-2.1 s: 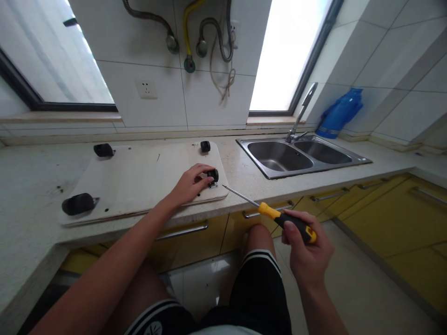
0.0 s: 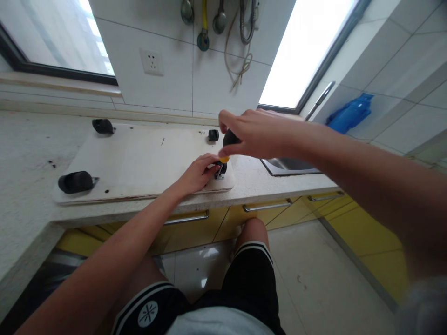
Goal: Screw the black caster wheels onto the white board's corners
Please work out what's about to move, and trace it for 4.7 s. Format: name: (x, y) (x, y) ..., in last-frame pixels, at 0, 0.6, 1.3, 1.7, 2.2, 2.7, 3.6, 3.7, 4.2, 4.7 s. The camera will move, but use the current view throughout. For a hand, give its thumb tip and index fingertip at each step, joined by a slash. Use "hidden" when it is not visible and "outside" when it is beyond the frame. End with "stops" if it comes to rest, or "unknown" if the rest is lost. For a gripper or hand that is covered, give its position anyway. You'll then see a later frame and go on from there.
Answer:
right hand: (214, 149)/(221, 133) (216, 146)/(221, 134) (216, 146)/(216, 132) (221, 154)/(218, 143) (227, 160)/(226, 147) (221, 150)/(222, 138) (220, 144)/(207, 120) (218, 144)/(212, 127) (219, 140)/(216, 135) (231, 147)/(223, 131)

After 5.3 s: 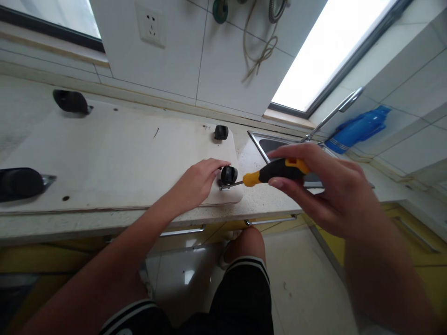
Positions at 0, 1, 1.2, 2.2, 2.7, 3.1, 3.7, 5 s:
yellow and black screwdriver: (258, 177) (244, 163) (245, 164) (248, 167) (245, 163) (242, 173) (264, 135) (291, 151)
left hand: (219, 170)/(231, 165) (217, 172)/(231, 166) (214, 170)/(228, 161) (143, 263)/(147, 252) (143, 263)/(148, 253) (144, 263)/(149, 254) (142, 277)/(156, 271) (1, 79)/(0, 78)
right hand: (268, 185)/(267, 159) (232, 156)/(254, 142) (237, 167)/(251, 143) (242, 177)/(248, 149) (239, 155)/(261, 143) (232, 169)/(264, 154) (274, 134)/(262, 147) (276, 168)/(271, 163)

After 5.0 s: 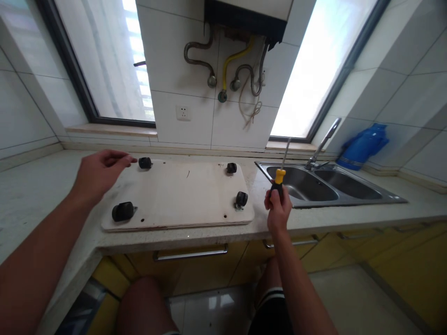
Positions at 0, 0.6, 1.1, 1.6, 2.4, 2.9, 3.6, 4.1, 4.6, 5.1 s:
yellow and black screwdriver: (280, 176) (236, 244) (239, 247) (266, 246) (291, 224) (281, 209) (264, 187) (261, 187) (258, 182) (253, 182)
small dark screw: hidden (197, 201) (197, 215) (232, 202) (255, 194) (254, 204) hidden hidden hidden hidden
left hand: (134, 162)/(131, 161) (200, 204)/(197, 198) (199, 211)/(200, 214) (219, 217)/(219, 194) (236, 206)/(233, 197) (235, 205)/(233, 196) (234, 206)/(234, 196) (237, 208)/(231, 198) (240, 212)/(231, 203) (239, 212)/(230, 203)
right hand: (271, 189)/(270, 185) (244, 267)/(243, 243) (248, 267)/(244, 245) (274, 265)/(272, 246) (305, 239)/(309, 232) (287, 209)/(291, 205) (260, 176)/(270, 179) (255, 175)/(266, 176) (253, 169)/(258, 167) (244, 171)/(247, 163)

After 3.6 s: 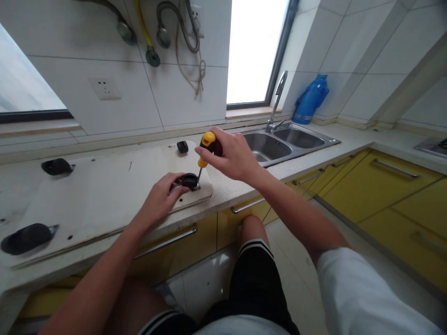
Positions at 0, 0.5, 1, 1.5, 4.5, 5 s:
yellow and black screwdriver: (204, 159) (200, 160) (197, 156) (193, 157) hidden (198, 148)
left hand: (187, 187)/(188, 176) (190, 188)/(185, 179) (194, 192)/(185, 185) (193, 192)/(185, 185) (186, 196)/(180, 186) (186, 195)/(180, 186)
right hand: (195, 148)/(210, 149) (189, 148)/(204, 146) (185, 142)/(193, 138) (176, 146)/(182, 136) unknown

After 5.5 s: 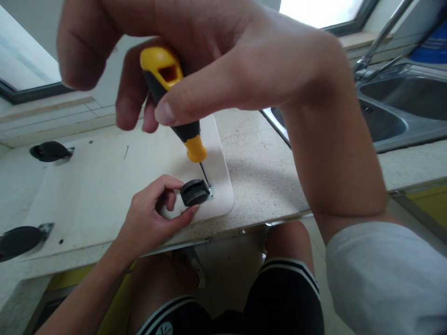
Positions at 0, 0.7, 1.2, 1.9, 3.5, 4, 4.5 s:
yellow and black screwdriver: hidden (194, 134) (198, 134) (199, 150) (198, 148) (208, 153) (181, 164)
left hand: (192, 206)/(183, 190) (192, 207)/(183, 190) (192, 206)/(184, 190) (192, 206)/(183, 190) (194, 206)/(184, 190) (193, 202)/(188, 179) (191, 198)/(189, 176)

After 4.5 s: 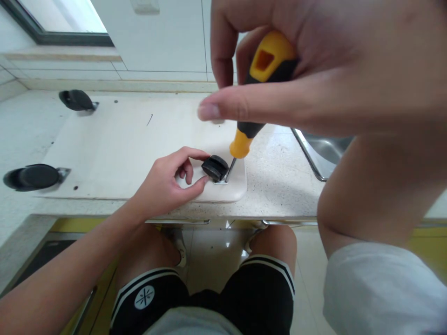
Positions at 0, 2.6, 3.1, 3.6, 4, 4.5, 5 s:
yellow and black screwdriver: (246, 133) (223, 111) (223, 131) (276, 131) (275, 152) (280, 152) (280, 153)
black caster wheel: (215, 168) hidden (228, 168) (228, 165) stops
left hand: (205, 179)/(209, 158) (208, 177)/(215, 164) (207, 177)/(218, 158) (212, 181)/(221, 150) (211, 181)/(221, 159) (7, 81)/(17, 79) (50, 144)/(58, 146)

